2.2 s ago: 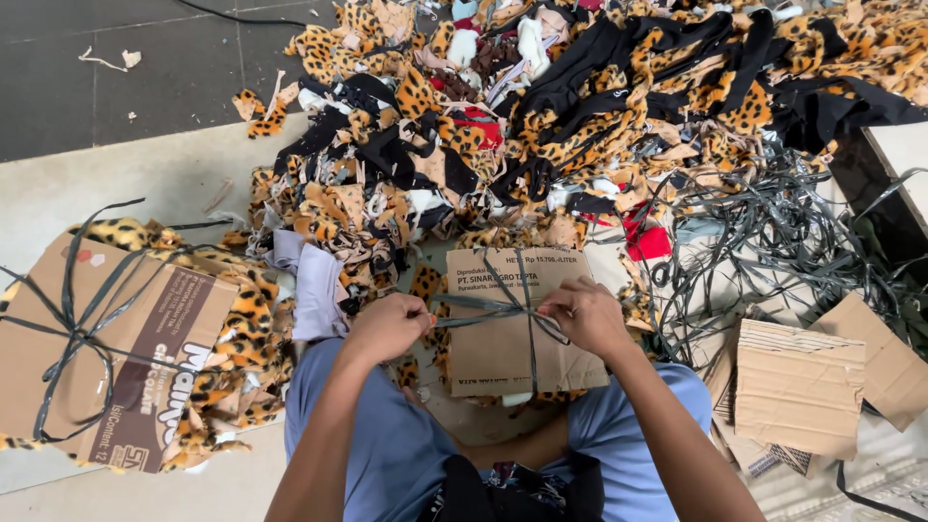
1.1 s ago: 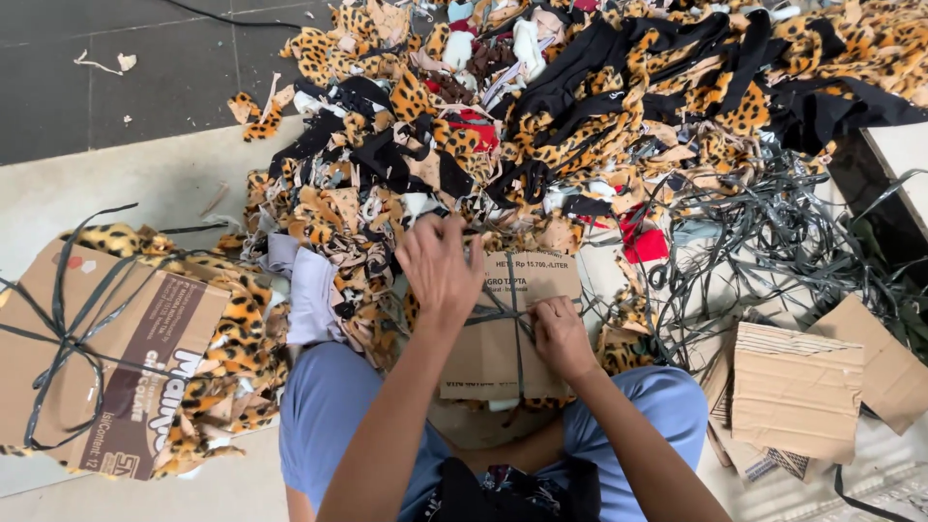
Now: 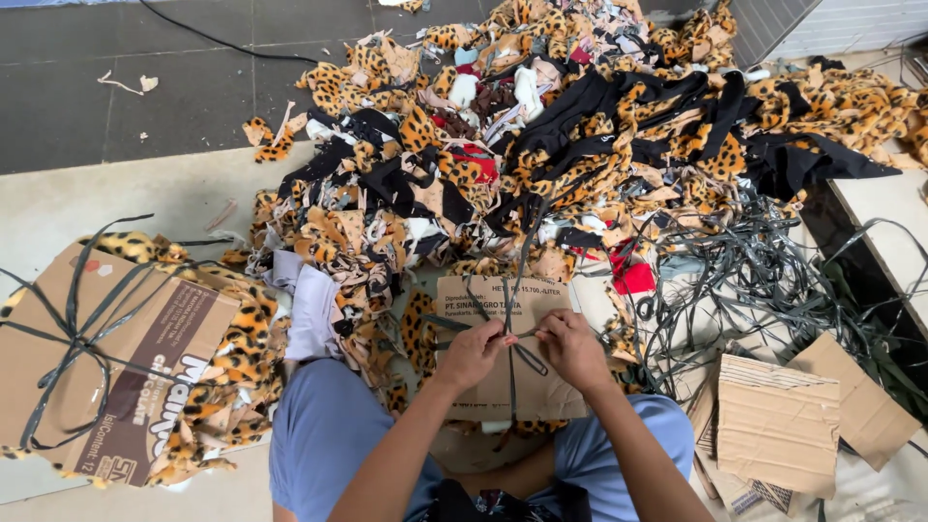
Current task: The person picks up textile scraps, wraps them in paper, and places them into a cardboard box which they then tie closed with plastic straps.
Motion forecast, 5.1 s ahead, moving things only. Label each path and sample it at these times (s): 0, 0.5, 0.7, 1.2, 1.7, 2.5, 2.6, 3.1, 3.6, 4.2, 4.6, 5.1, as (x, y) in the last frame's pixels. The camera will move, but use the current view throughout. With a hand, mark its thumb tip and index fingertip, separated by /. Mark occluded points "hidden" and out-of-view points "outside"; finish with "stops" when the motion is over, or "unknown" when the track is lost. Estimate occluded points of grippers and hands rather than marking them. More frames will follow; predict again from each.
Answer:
left hand: (508, 341)/(500, 344) (518, 329)/(513, 328) (508, 326)/(493, 351) (505, 324)/(504, 336) (500, 328)/(501, 335) (505, 341)/(491, 338) (505, 341)/(497, 338) (509, 342)/(501, 341) (515, 339)/(510, 341) (516, 359)/(507, 355) (523, 358)/(508, 356) (515, 355)/(512, 357)
right hand: (538, 334)/(545, 334) (525, 313)/(522, 315) (470, 318)/(468, 308) (563, 316)/(567, 314) (508, 329)/(503, 320) (515, 335)/(505, 328) (515, 335)/(505, 328) (523, 337)/(515, 342) (521, 333)/(513, 338) (524, 344)/(527, 339) (524, 348)/(523, 352) (517, 362)/(516, 353)

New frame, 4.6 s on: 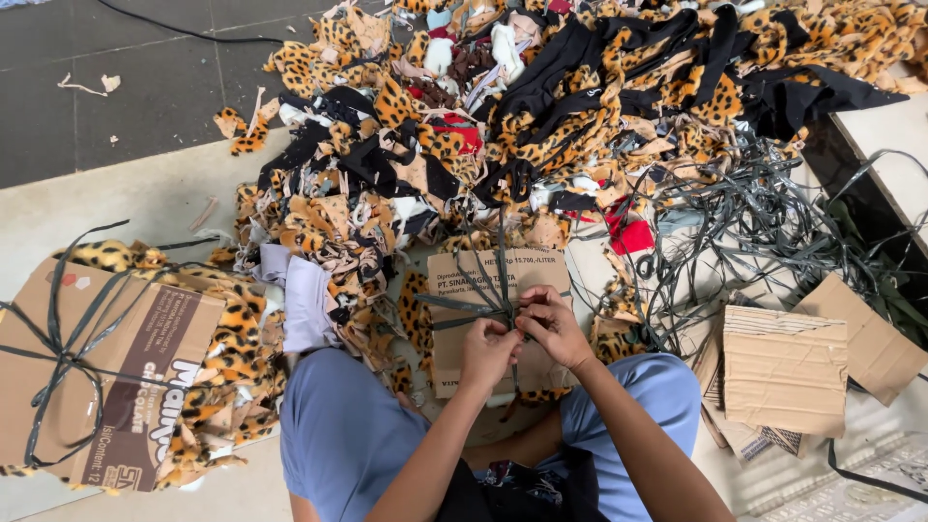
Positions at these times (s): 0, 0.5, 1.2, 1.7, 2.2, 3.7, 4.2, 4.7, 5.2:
cardboard-covered bundle of fabric scraps with black lettering: (502, 322) (501, 320) (502, 318) (497, 319) (497, 317) (511, 332) (401, 321) (7, 378) outside
dark plastic strap with a bow knot: (510, 316) (510, 315) (508, 307) (508, 306) (511, 301) (522, 305) (430, 278) (63, 284) (39, 307)
left hand: (520, 330)/(505, 329) (511, 327)/(509, 330) (479, 290)/(472, 303) (445, 286)/(437, 291) (407, 317)/(414, 332) (440, 346)/(424, 339) (290, 419)/(261, 377) outside outside
right hand: (520, 319)/(520, 324) (513, 335)/(512, 326) (535, 321)/(531, 321) (534, 318)/(535, 319) (558, 296)/(559, 303) (578, 332)/(570, 310) (526, 289)/(512, 288) (138, 235)/(160, 251) (30, 245)/(93, 255)

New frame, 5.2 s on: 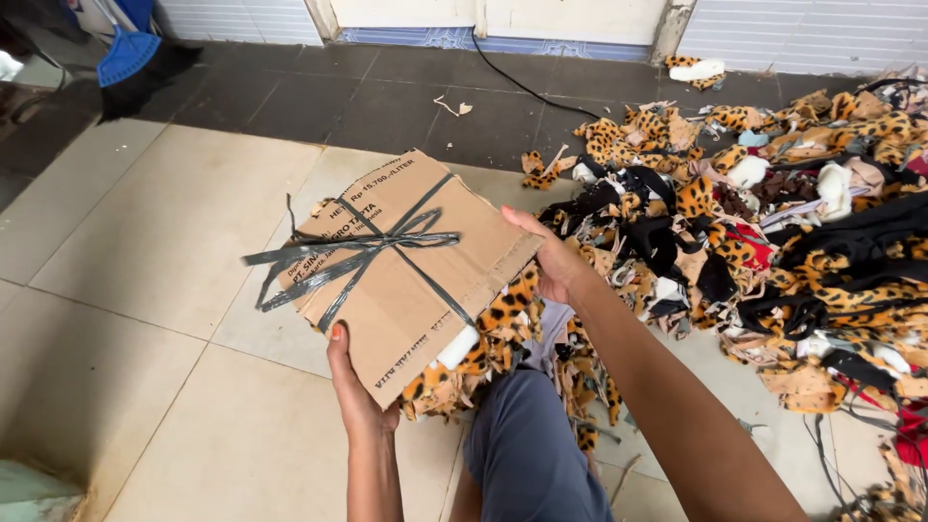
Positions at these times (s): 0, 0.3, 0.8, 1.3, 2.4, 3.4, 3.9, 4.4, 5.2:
cardboard-covered bundle of fabric scraps with black lettering: (410, 278) (417, 286) (404, 262) (416, 270) (485, 267) stops
dark plastic strap with a bow knot: (386, 239) (372, 253) (335, 237) (363, 238) (304, 238) hidden hidden hidden hidden
small leopard-print fabric scrap: hidden hidden hidden hidden hidden (678, 432) (764, 385) (825, 410) (707, 430)
bunch of leopard-print fabric scraps: outside outside outside outside outside outside outside outside (839, 508)
left hand: (336, 325)/(364, 313) (324, 333)/(346, 314) (335, 316)/(339, 298) (356, 296)/(335, 306) unknown
right hand: (508, 210)/(501, 228) (551, 205)/(511, 213) (520, 213)/(499, 212) (528, 203)/(514, 216) (767, 497)/(807, 496) (751, 454)/(776, 419) (803, 435)/(803, 434) (830, 420)/(835, 419) (785, 511)/(796, 492)

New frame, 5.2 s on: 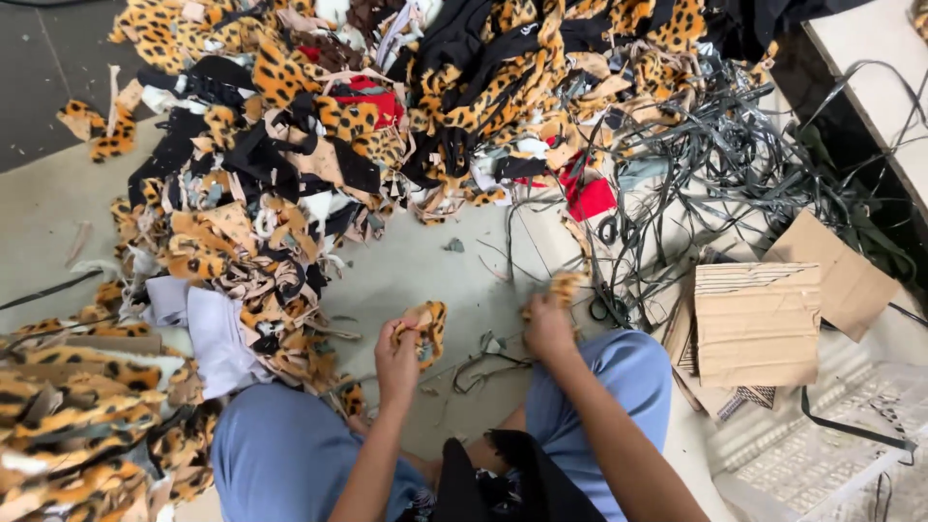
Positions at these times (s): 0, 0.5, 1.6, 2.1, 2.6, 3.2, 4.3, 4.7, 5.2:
square corrugated cardboard sheet: (757, 323) (757, 323) (757, 323) (757, 323) (757, 323) (757, 323) (754, 321) (745, 325) (629, 310)
small leopard-print fabric scrap: (426, 331) (377, 307) (238, 283) hidden hidden hidden hidden hidden hidden
bunch of leopard-print fabric scraps: (558, 296) (453, 317) (410, 303) (289, 309) (364, 318) (347, 311) hidden hidden hidden
left hand: (409, 332)/(414, 321) (377, 292)/(390, 296) (255, 305)/(215, 283) (269, 337)/(245, 324) (443, 404)/(438, 367) (356, 341)/(362, 326) (684, 353)/(685, 346) (703, 333)/(685, 329) (573, 295)/(561, 294)
right hand: (531, 323)/(532, 303) (466, 299)/(458, 279) (408, 340)/(428, 256) (305, 327)/(307, 300) (468, 411)/(454, 350) (390, 362)/(382, 335) (720, 363)/(735, 393) (706, 380)/(725, 384) (650, 408)/(644, 375)

